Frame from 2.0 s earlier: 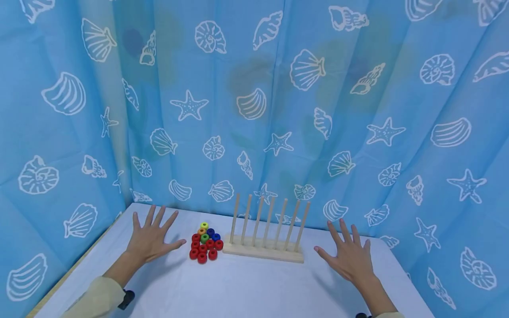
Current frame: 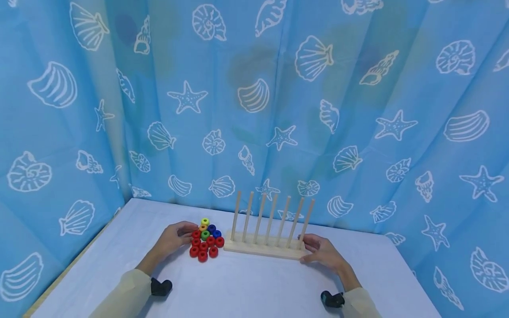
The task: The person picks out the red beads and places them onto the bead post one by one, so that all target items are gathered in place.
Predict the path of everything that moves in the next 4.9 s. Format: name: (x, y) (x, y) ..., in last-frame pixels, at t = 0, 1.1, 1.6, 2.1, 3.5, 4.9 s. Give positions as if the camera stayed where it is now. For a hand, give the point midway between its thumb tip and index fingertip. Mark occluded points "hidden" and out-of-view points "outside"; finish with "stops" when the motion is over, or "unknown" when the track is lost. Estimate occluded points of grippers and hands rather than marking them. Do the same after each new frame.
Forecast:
red bead: (196, 235) (196, 235) (197, 235) (199, 233) (223, 190) (239, 188)
left hand: (202, 230) (202, 230) (204, 229) (205, 230) (230, 190) (244, 188)

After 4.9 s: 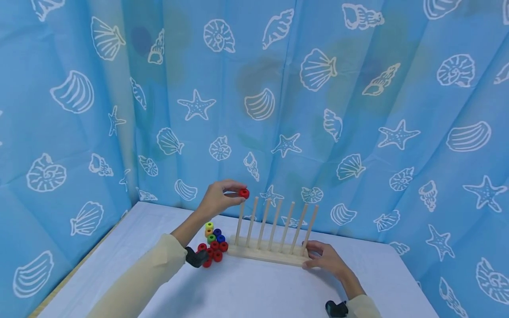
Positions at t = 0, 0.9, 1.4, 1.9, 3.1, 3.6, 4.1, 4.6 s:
red bead: (244, 193) (243, 205) (238, 230) (236, 240) stops
left hand: (249, 192) (248, 203) (243, 227) (243, 237) (211, 229) (210, 243) (211, 244) (211, 239)

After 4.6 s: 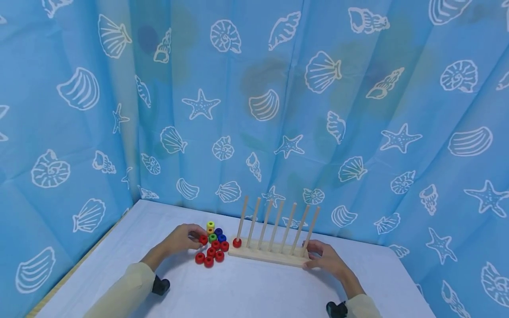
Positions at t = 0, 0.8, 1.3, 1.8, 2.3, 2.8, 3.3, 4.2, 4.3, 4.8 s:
red bead: (203, 239) (226, 212) (236, 198) (244, 192) (248, 194) (247, 198) (246, 203) (241, 228) (240, 229) (239, 234)
left hand: (212, 238) (233, 213) (242, 197) (249, 191) (253, 192) (252, 197) (251, 201) (246, 224) (245, 226) (245, 230)

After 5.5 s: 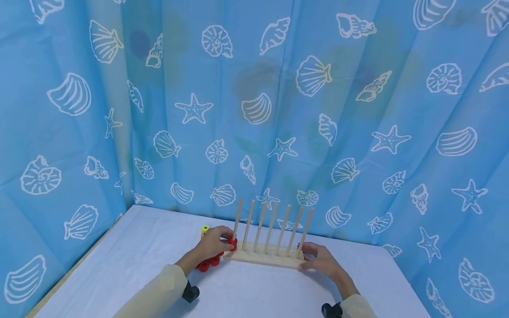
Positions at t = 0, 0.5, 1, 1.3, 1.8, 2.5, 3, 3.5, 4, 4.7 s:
red bead: (195, 262) (195, 262) (195, 262) (195, 262) (195, 262) (195, 256) (197, 250) (202, 242) (207, 234) (222, 217)
left hand: (240, 237) (236, 230) (212, 236) (210, 245) (208, 255) (207, 254) (208, 247) (212, 239) (216, 232) (230, 214)

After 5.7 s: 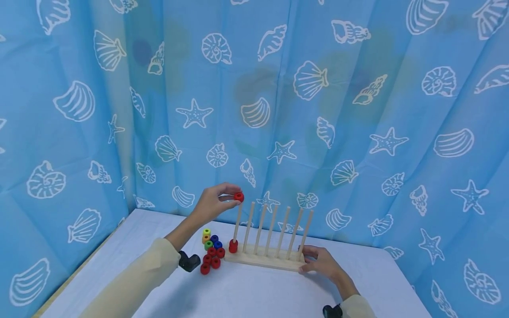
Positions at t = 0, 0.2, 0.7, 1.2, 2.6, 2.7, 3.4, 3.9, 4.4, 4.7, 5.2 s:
red bead: (239, 196) (240, 197) (241, 201) (240, 208) (235, 234) (235, 235) stops
left hand: (245, 195) (247, 195) (247, 198) (247, 205) (242, 229) (242, 230) (241, 235) (241, 235) (224, 227) (220, 239) (218, 249)

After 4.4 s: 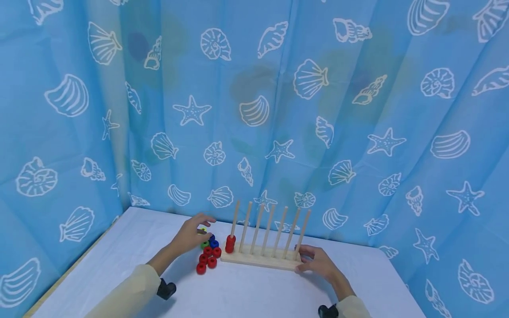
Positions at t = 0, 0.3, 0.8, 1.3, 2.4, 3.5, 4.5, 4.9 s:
red bead: (208, 252) (208, 252) (208, 252) (201, 252) (202, 246) (215, 201) (235, 196) (238, 199)
left hand: (221, 226) (217, 239) (215, 248) (213, 252) (211, 245) (224, 202) (243, 197) (246, 199)

